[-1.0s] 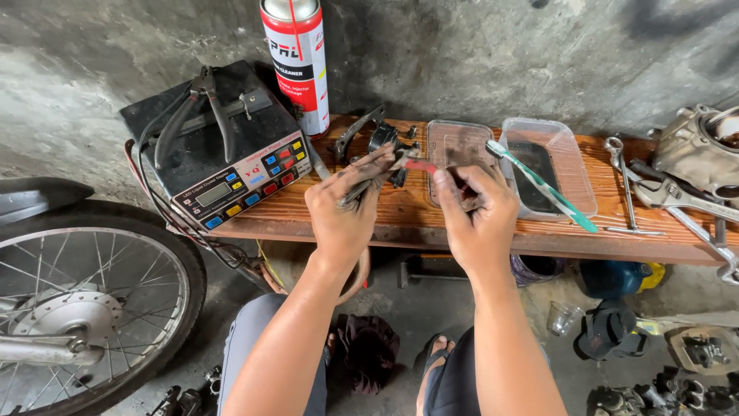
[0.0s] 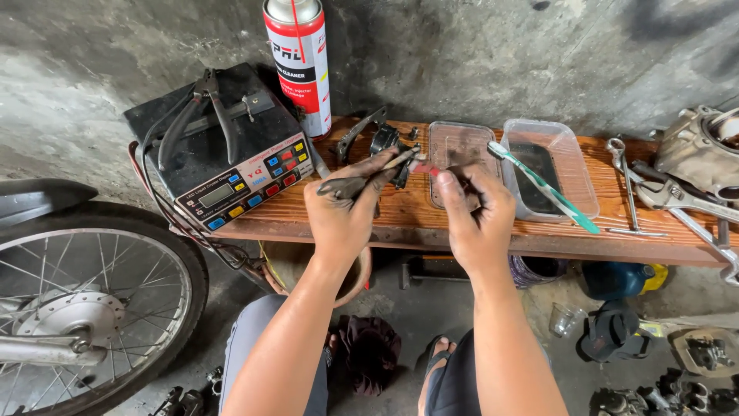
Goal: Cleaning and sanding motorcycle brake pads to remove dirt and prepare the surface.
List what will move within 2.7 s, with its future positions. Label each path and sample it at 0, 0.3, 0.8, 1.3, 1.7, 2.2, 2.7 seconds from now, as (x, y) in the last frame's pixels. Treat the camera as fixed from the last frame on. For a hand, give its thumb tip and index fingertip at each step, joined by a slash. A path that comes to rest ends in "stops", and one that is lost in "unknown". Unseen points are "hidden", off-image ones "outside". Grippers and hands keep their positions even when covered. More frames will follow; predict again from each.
red toothbrush: (442, 173) (451, 166) (443, 167) (431, 172) (437, 170) (426, 172) (426, 170)
left hand: (391, 168)/(390, 152) (393, 173)/(390, 165) (396, 173)/(392, 168) (392, 172)/(367, 210) (390, 175)/(372, 210) (391, 175)/(377, 204) (391, 166)/(390, 181)
right hand: (445, 172)/(437, 192) (453, 168)/(448, 187) (447, 166)/(443, 186) (438, 170)/(431, 191) (439, 169)/(430, 190) (430, 168)/(428, 190) (431, 169)/(426, 191)

